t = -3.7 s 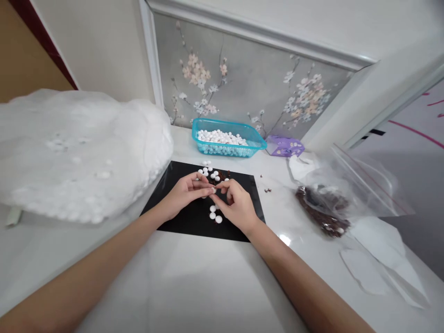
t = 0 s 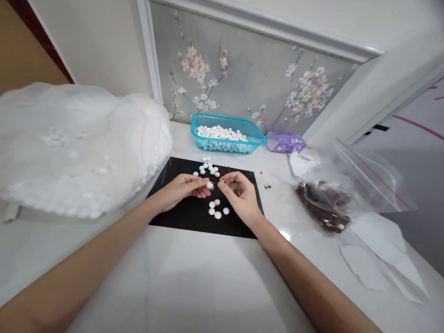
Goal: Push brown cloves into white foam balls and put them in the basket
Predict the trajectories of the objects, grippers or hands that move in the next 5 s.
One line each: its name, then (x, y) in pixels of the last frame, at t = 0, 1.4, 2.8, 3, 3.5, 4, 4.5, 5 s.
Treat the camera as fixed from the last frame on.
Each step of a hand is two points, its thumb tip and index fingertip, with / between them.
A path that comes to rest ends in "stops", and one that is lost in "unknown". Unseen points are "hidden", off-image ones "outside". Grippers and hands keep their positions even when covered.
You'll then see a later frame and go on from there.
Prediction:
white foam ball: hidden (204, 181) (206, 175) (210, 180) (212, 184) (212, 186) (213, 187) (211, 180)
white foam ball: hidden (224, 179) (225, 197) stops
brown clove: hidden hidden (224, 180) (218, 181) (217, 183) (216, 186) (215, 187) (213, 180)
left hand: (210, 180)/(211, 190) (192, 164)/(189, 177) (208, 178)/(208, 171) (213, 182)/(213, 179) (215, 187)/(217, 183) (215, 190)/(218, 183) (214, 192)/(217, 186) (210, 183)/(211, 181)
right hand: (217, 185)/(221, 183) (225, 184)/(222, 181) (227, 180)/(227, 182) (222, 181)/(220, 183) (220, 183)/(218, 186) (219, 185)/(220, 188) (217, 187)/(221, 190) (223, 181)/(226, 183)

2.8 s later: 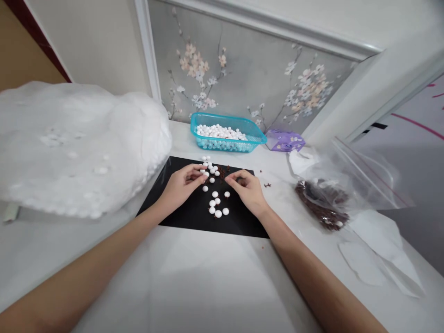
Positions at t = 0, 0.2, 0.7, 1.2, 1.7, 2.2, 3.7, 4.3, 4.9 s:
white foam ball: (206, 174) (211, 179) (213, 183) (213, 184) (213, 186) (212, 179) stops
white foam ball: hidden hidden hidden hidden hidden hidden (204, 183) (211, 184) (213, 188)
brown clove: (225, 179) (218, 180) (217, 182) (216, 184) (216, 186) (213, 179) hidden hidden hidden
left hand: (209, 177)/(208, 170) (213, 181)/(213, 178) (216, 186)/(217, 182) (216, 188)/(218, 182) (214, 190)/(218, 185) (211, 182)/(212, 180) (204, 184)/(205, 182) (212, 188)/(213, 184) (213, 191)/(215, 188)
right hand: (227, 178)/(227, 180) (223, 180)/(221, 182) (220, 182)/(219, 185) (219, 184)/(221, 187) (218, 186)/(222, 188) (223, 180)/(226, 181) (221, 185)/(218, 183) (219, 186)/(219, 187) (217, 189)/(219, 190)

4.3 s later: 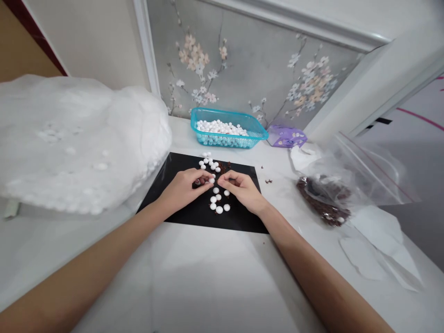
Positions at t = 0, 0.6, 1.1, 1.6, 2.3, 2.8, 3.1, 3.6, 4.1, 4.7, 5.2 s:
white foam ball: hidden hidden hidden hidden hidden (198, 172) (206, 170) (214, 181) stops
left hand: (212, 184)/(213, 180) (213, 187)/(216, 184) (213, 187)/(217, 185) (209, 176)/(208, 173) (205, 175)/(209, 164) (199, 173)/(200, 172) (207, 175)/(209, 170) (215, 184)/(216, 181) stops
right hand: (219, 182)/(219, 183) (217, 185)/(219, 186) (216, 184)/(215, 183) (224, 175)/(224, 173) (228, 177)/(225, 177) (229, 173)/(227, 173) (228, 172)/(227, 173) (221, 178)/(220, 178) (220, 181)/(218, 181) (218, 186)/(215, 179) (217, 186)/(215, 180)

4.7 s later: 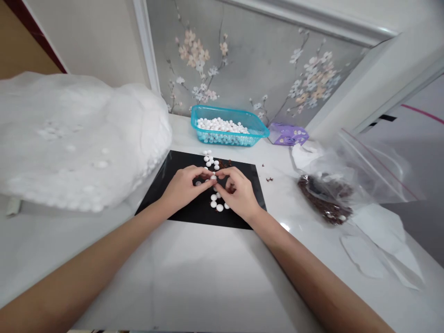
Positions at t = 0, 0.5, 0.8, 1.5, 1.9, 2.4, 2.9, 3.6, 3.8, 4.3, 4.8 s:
white foam ball: hidden hidden hidden hidden hidden (197, 173) (200, 170) (209, 170) (213, 175) stops
left hand: (215, 181)/(214, 178) (214, 182)/(214, 178) (214, 182)/(214, 178) (215, 181)/(214, 179) (212, 176)/(209, 167) (200, 175)/(201, 167) (201, 171)/(205, 172) (211, 174)/(211, 167) (214, 180)/(214, 175) stops
right hand: (218, 184)/(215, 177) (217, 184)/(215, 178) (217, 185)/(214, 179) (216, 185)/(213, 179) (237, 174)/(236, 167) (231, 176)/(228, 174) (229, 176)/(225, 176) (225, 174)/(224, 164) (223, 176)/(223, 166) (223, 176)/(223, 169) (222, 177)/(224, 172)

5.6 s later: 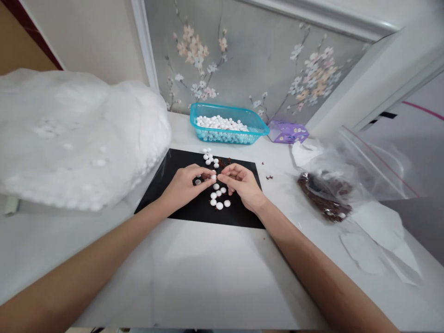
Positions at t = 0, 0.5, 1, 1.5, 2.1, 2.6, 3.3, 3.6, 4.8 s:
white foam ball: (214, 178) (213, 177) (213, 180) (205, 174) hidden hidden hidden hidden hidden
white foam ball: hidden hidden hidden hidden hidden hidden (203, 173) (212, 175) (212, 176)
left hand: (215, 181)/(216, 176) (215, 180)/(215, 177) (215, 184)/(217, 181) (203, 172)/(204, 171) (207, 171)/(208, 168) (205, 166)/(211, 165) (206, 173)/(202, 172) (214, 178)/(211, 171) (215, 181)/(213, 176)
right hand: (220, 176)/(223, 175) (217, 177)/(213, 178) (217, 181)/(213, 181) (228, 167)/(227, 164) (226, 171)/(224, 173) (226, 168)/(226, 170) (224, 169)/(225, 172) (216, 178)/(218, 181) (216, 178)/(216, 177)

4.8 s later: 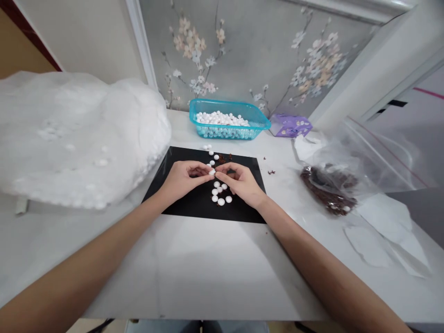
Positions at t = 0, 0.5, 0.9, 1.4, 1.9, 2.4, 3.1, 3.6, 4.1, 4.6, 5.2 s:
white foam ball: (212, 172) (213, 177) (207, 165) (204, 164) hidden hidden hidden hidden hidden hidden hidden
white foam ball: hidden hidden (214, 162) (214, 162) (217, 163) (223, 165) hidden hidden (213, 171) (212, 168) (211, 168)
brown clove: (215, 173) (215, 177) (208, 164) hidden hidden hidden hidden hidden hidden hidden hidden
left hand: (216, 177)/(214, 172) (216, 180)/(216, 177) (208, 167)/(206, 164) (202, 164)/(204, 160) (206, 163)/(210, 163) (203, 164)/(207, 165) (205, 167)/(210, 168) (205, 168)/(210, 167) (215, 174)/(213, 171) stops
right hand: (216, 174)/(216, 173) (213, 177)/(216, 180) (227, 163)/(225, 164) (219, 169)/(215, 162) (220, 168)/(215, 168) (234, 169)/(227, 167) (223, 177)/(220, 177) (223, 170)/(221, 172) (217, 167)/(218, 168) stops

